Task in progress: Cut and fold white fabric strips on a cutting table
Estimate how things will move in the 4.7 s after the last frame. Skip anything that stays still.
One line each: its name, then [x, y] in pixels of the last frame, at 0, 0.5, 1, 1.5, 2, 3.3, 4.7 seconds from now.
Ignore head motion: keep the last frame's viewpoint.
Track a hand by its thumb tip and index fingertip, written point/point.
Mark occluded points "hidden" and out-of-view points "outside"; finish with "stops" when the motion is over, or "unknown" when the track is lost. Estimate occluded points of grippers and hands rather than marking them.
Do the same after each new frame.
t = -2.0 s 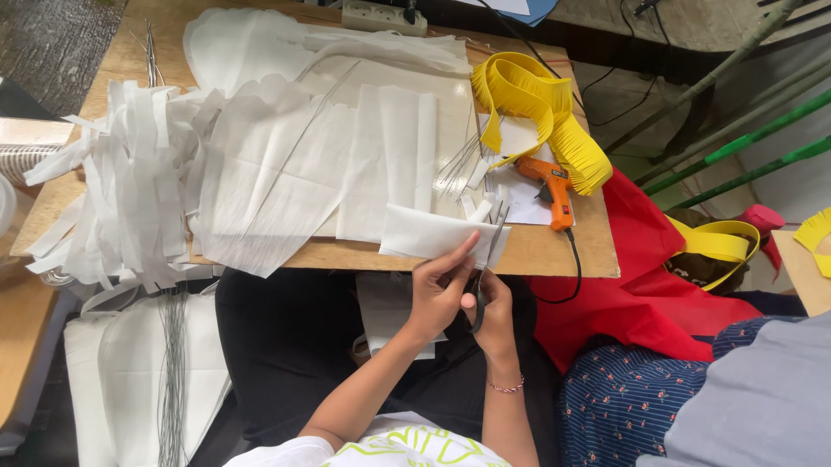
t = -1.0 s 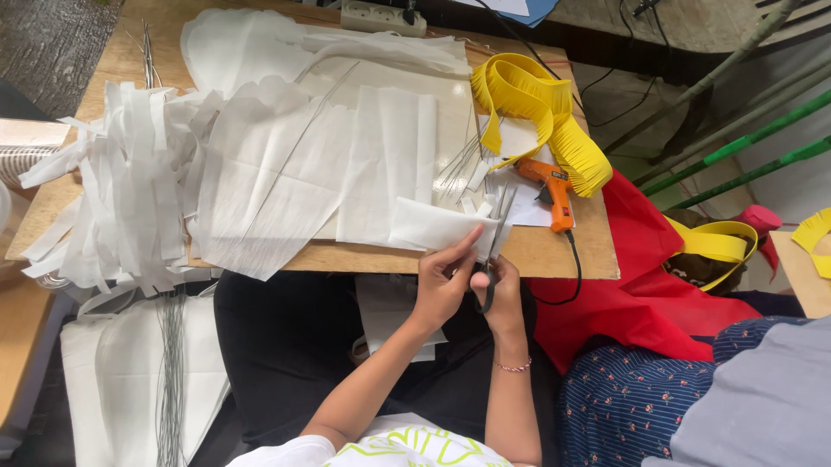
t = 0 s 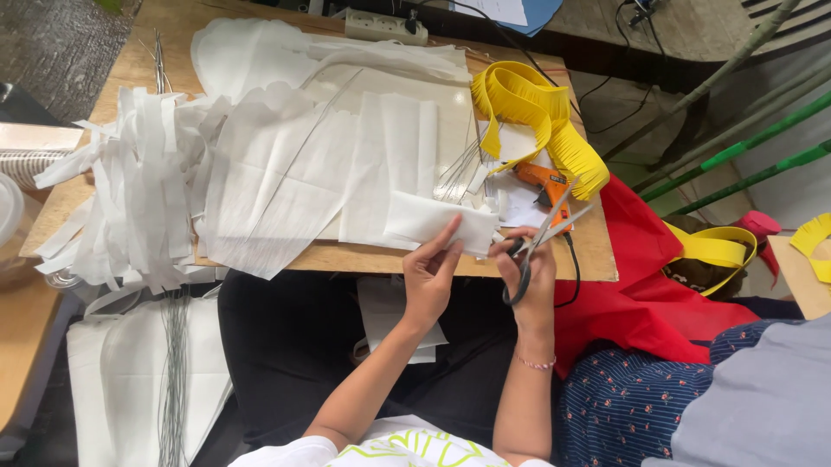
black-handled scissors: [534, 246] [486, 281] [485, 275] [486, 268] [483, 264] [524, 231] [481, 270]
folded white fabric strip: [441, 224] [455, 234] [452, 232] [453, 232] [452, 231] [447, 228] [461, 233]
left hand: [464, 242]/[455, 210] [476, 260]/[468, 229] [472, 257]/[464, 226] [471, 256]/[464, 226] [472, 253]/[465, 224] [465, 250]/[460, 224] [471, 256]/[475, 228]
right hand: [494, 253]/[511, 233] [469, 309]/[466, 251] [461, 302]/[457, 274] [465, 294]/[458, 269] [465, 287]/[462, 262] [475, 241]/[492, 231] [461, 299]/[459, 261]

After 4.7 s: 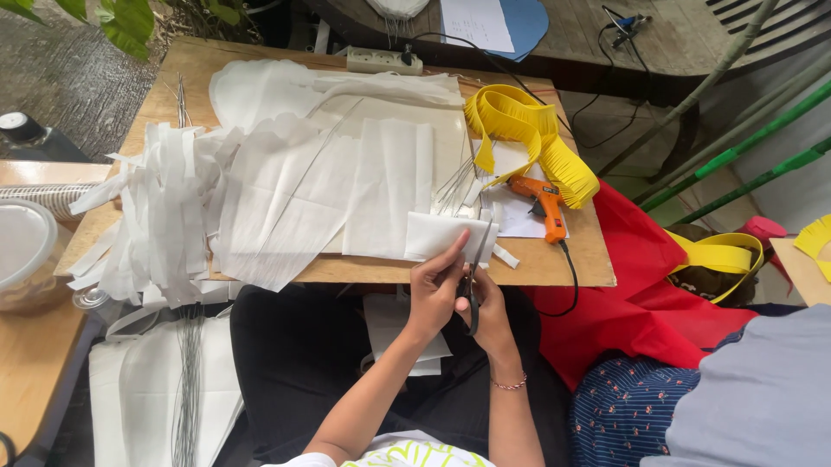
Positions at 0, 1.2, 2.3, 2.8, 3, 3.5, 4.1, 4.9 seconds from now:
black-handled scissors: [473, 275] [477, 266] [488, 249] [530, 249] [525, 258] [476, 282] stops
right hand: [453, 303]/[453, 269] [463, 283]/[458, 264] [493, 258]/[471, 250] [484, 257]/[501, 248] [487, 258]/[500, 241] [456, 303]/[457, 261] [463, 300]/[458, 269] [466, 306]/[459, 286]

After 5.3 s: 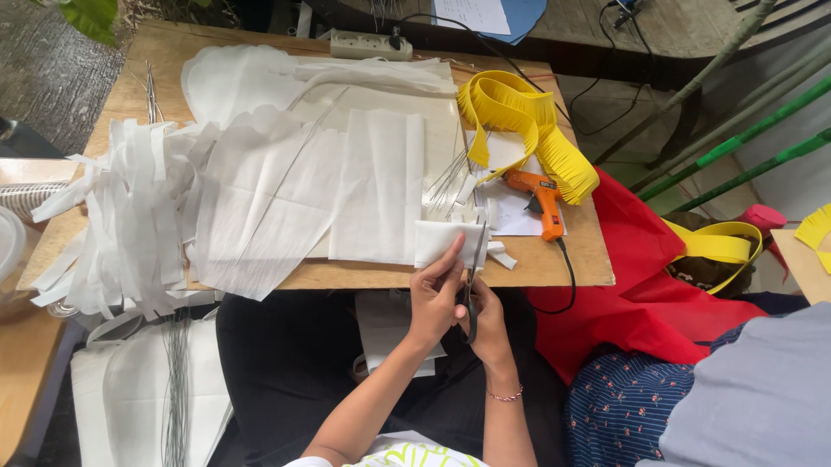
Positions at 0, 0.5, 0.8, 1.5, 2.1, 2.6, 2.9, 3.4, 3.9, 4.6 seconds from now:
folded white fabric strip: [451, 245] [459, 248] [459, 248] [459, 252] [437, 244] [450, 259] [454, 260] [456, 254] [464, 254] [468, 256]
left hand: [462, 265]/[459, 236] [464, 269]/[464, 241] [467, 271]/[467, 242] [467, 275]/[471, 248] [450, 262]/[450, 231] [451, 295]/[471, 249] [458, 294]/[477, 247] [470, 289]/[479, 244] [459, 279]/[482, 245] [458, 272]/[479, 248]
right hand: [455, 311]/[451, 291] [462, 311]/[455, 278] [465, 306]/[460, 276] [471, 300]/[462, 267] [462, 309]/[460, 276] [456, 339]/[457, 298] [456, 328]/[460, 292] [459, 324]/[465, 297] [460, 324]/[463, 296] [467, 316]/[465, 287]

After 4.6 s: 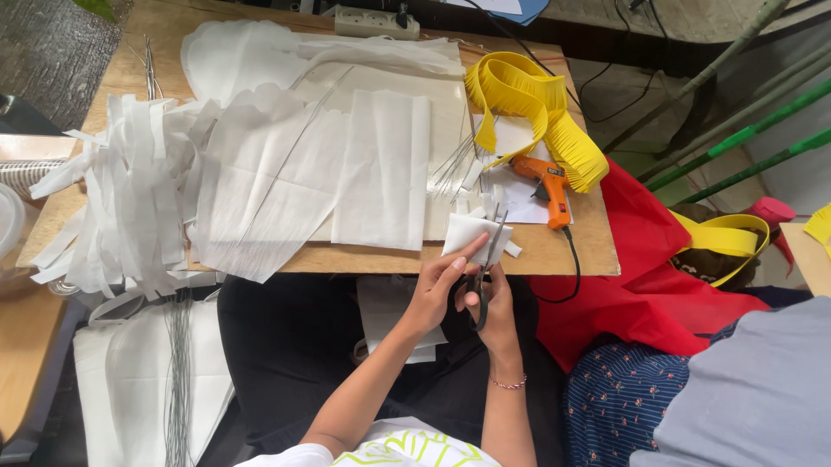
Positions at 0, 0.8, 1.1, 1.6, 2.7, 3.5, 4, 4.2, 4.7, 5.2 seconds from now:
black-handled scissors: [486, 269] [488, 249] [503, 257] [515, 256] [523, 248] [479, 299] [477, 287] [476, 285] [471, 278] [476, 275]
folded white fabric strip: [474, 240] [466, 228] [455, 231] [462, 252] [467, 262] [453, 242] [471, 250] stops
left hand: [463, 257]/[486, 232] [460, 244]/[482, 222] [452, 243]/[473, 227] [457, 269]/[464, 246] [455, 271]/[469, 251] [454, 260]/[451, 219] [468, 266]/[470, 228] [466, 265]/[469, 228] [461, 257]/[465, 218] [466, 266]/[469, 225]
right hand: [471, 301]/[469, 272] [472, 264]/[469, 250] [484, 250]/[488, 243] [468, 265]/[488, 256] [482, 249]/[502, 244] [460, 325]/[460, 285] [460, 316]/[455, 285] [459, 313]/[454, 286] [453, 305]/[454, 293] [459, 302]/[455, 289]

